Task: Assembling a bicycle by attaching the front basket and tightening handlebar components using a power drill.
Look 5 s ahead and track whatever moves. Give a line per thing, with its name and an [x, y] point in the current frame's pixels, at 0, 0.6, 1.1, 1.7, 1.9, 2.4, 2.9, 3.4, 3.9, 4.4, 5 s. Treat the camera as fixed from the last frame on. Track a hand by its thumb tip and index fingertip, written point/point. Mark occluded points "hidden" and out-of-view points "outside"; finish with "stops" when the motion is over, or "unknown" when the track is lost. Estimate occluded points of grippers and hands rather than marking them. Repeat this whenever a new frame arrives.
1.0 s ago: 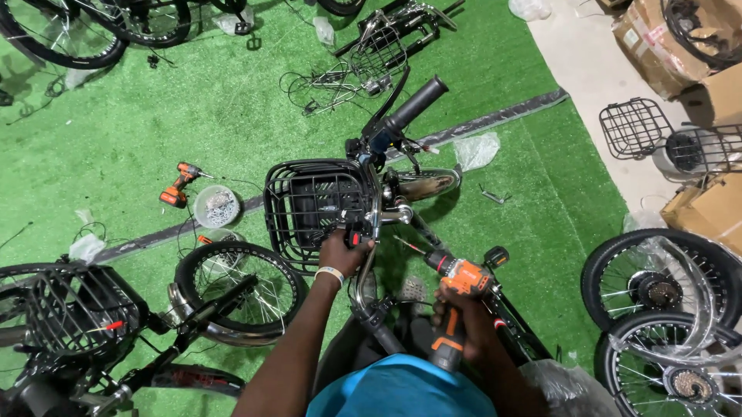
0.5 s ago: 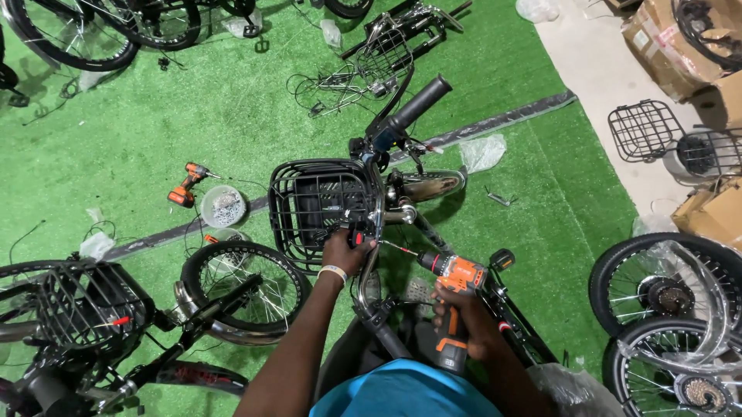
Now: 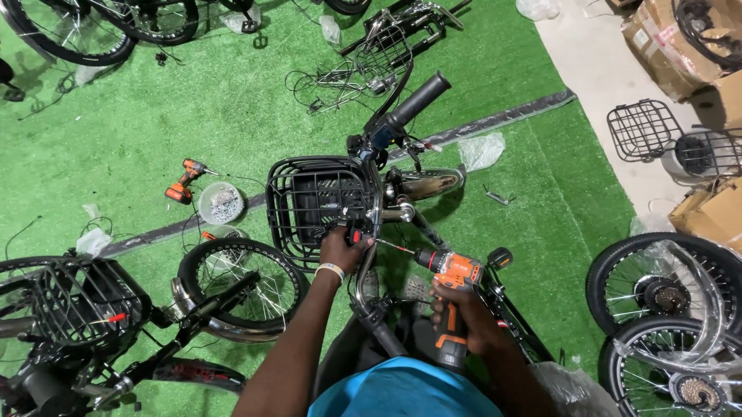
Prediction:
orange and black cordless drill: [454, 278] [459, 271] [458, 268] [461, 266] [462, 264] [462, 260] [460, 260] [460, 255] [457, 257] [468, 263] [526, 304]
black handlebar control unit with red button: [355, 233] [357, 232] [356, 232] [358, 234] [357, 235] [357, 236] [358, 234] [359, 234] [361, 235] [360, 233] [368, 226]
right hand: [433, 285]/[434, 292] [444, 279]/[442, 285] [441, 274]/[441, 283] [446, 269]/[428, 281] [445, 276]/[444, 283] [444, 275]/[447, 280] [439, 278]/[440, 280] [438, 274]/[447, 276] [433, 276]/[444, 277] [450, 280]/[448, 282] [499, 308]/[502, 309]

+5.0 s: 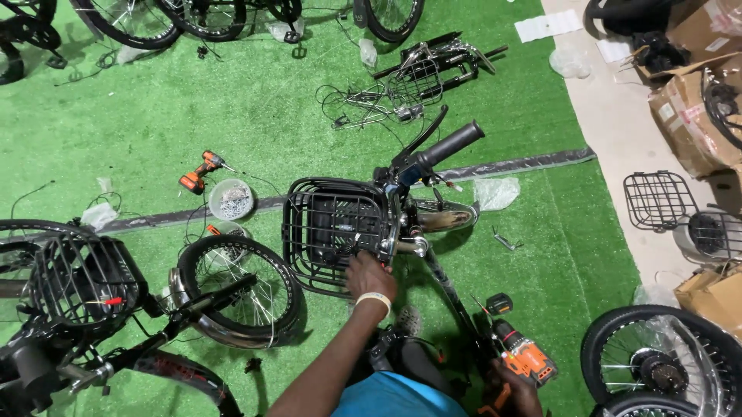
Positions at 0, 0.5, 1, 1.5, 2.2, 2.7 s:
orange and black cordless drill: [524, 361] [528, 368] [516, 349] [481, 345] [374, 363] [282, 416]
black handlebar control unit with red button: [378, 254] [376, 259] [390, 265] [389, 274] stops
left hand: [387, 275]/[364, 258] [391, 268]/[375, 261] [403, 277]/[374, 265] [409, 308]/[394, 295] [373, 367]/[415, 371] outside/[277, 409]
right hand: [496, 361]/[498, 362] [498, 365]/[499, 372] [485, 351]/[490, 351] [459, 349]/[441, 345] outside/[394, 367] outside

